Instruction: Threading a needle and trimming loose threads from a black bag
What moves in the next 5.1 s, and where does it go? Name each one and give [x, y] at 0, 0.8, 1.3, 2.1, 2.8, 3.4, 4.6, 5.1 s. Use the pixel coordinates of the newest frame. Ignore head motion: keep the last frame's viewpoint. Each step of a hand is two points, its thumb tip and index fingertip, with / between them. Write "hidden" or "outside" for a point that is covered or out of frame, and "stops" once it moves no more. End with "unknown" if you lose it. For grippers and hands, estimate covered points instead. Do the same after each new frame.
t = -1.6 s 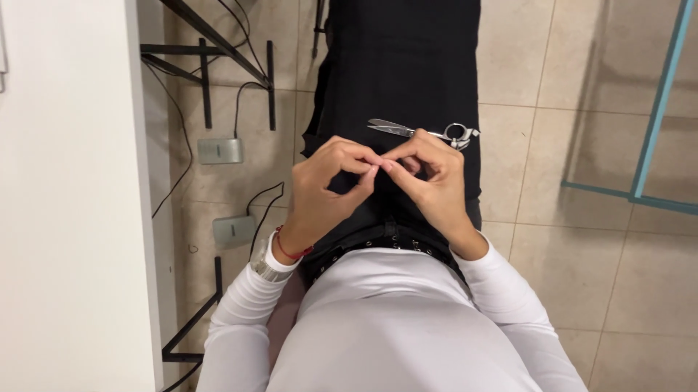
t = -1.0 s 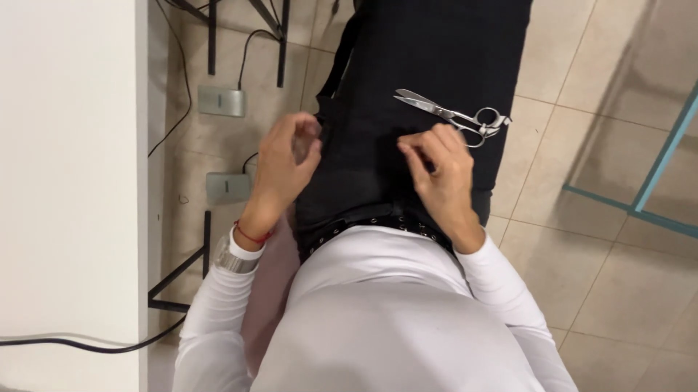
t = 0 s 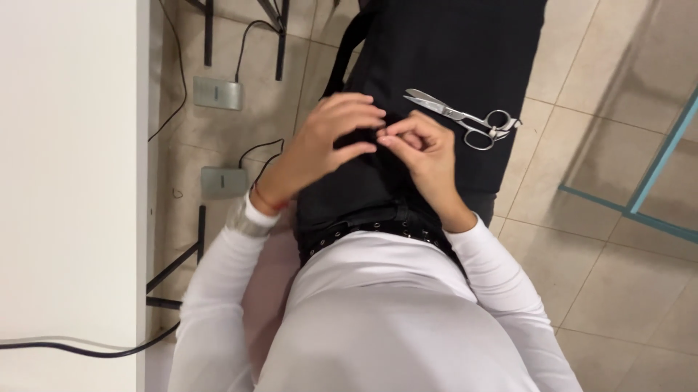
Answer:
black fabric tote bag: [438, 82] [464, 38] [473, 31] [483, 38] [484, 29] [475, 39] stops
sewing needle with black thread: [378, 133] hidden hidden hidden [462, 110] [461, 112] [453, 115] [457, 112]
left hand: [381, 147]/[384, 123] [437, 89]/[442, 91] [434, 93]/[433, 101] [461, 123]/[466, 126] [459, 121]/[460, 118] [452, 124]/[449, 125] stops
right hand: [379, 139]/[384, 137] [447, 116]/[447, 112] [451, 124]/[453, 125] [560, 84]/[547, 78] [485, 93]/[470, 96] [480, 94]/[467, 98] [470, 99]/[460, 103] [476, 97]/[465, 103]

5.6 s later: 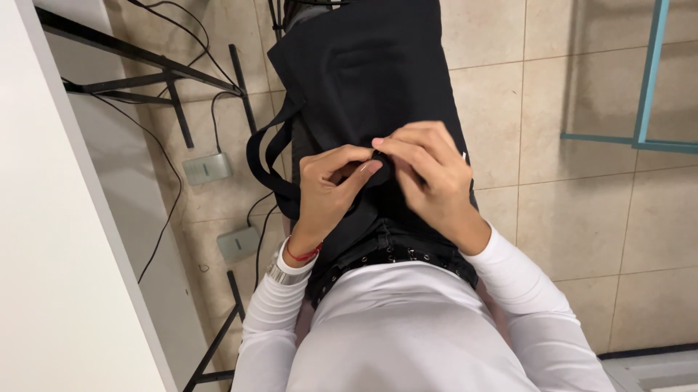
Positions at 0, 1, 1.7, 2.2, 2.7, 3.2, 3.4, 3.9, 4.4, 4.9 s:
right hand: [390, 145]/[376, 145] [632, 59]/[627, 57] [544, 63]/[535, 62] [389, 128]/[379, 136] [385, 132]/[375, 138] [381, 135]/[374, 139] [380, 134]/[373, 138] [379, 135]/[372, 138] stops

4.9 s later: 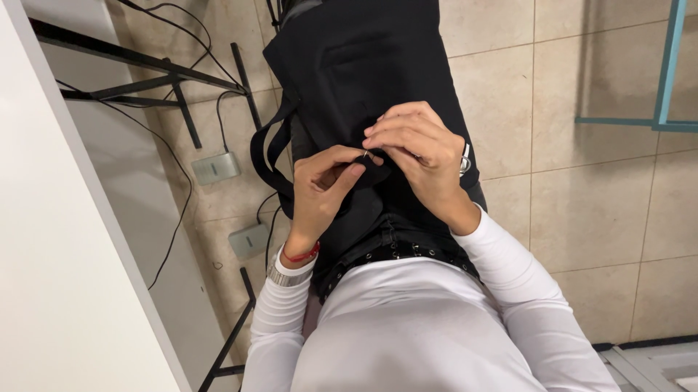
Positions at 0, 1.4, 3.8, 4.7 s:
right hand: [369, 137]/[363, 140] [491, 91]/[468, 101] unknown

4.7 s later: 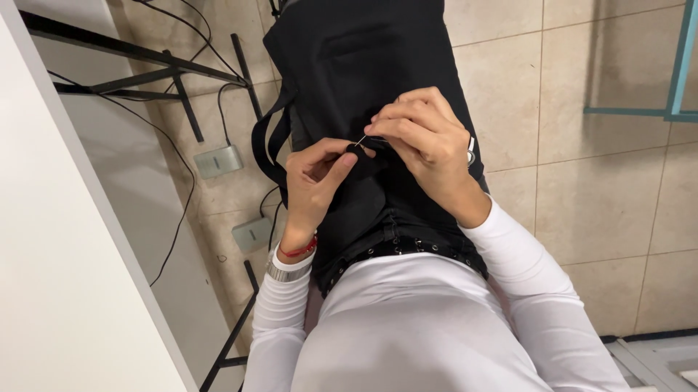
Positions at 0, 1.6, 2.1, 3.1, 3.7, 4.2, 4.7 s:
sewing needle with black thread: [361, 140] hidden [361, 140] hidden [384, 163] [380, 117] [432, 141]
right hand: [377, 120]/[369, 127] outside/[695, 34] [373, 123]/[367, 128] [356, 191]/[335, 188] [397, 170]/[392, 169] [390, 128]/[388, 118] [445, 153]/[441, 111]

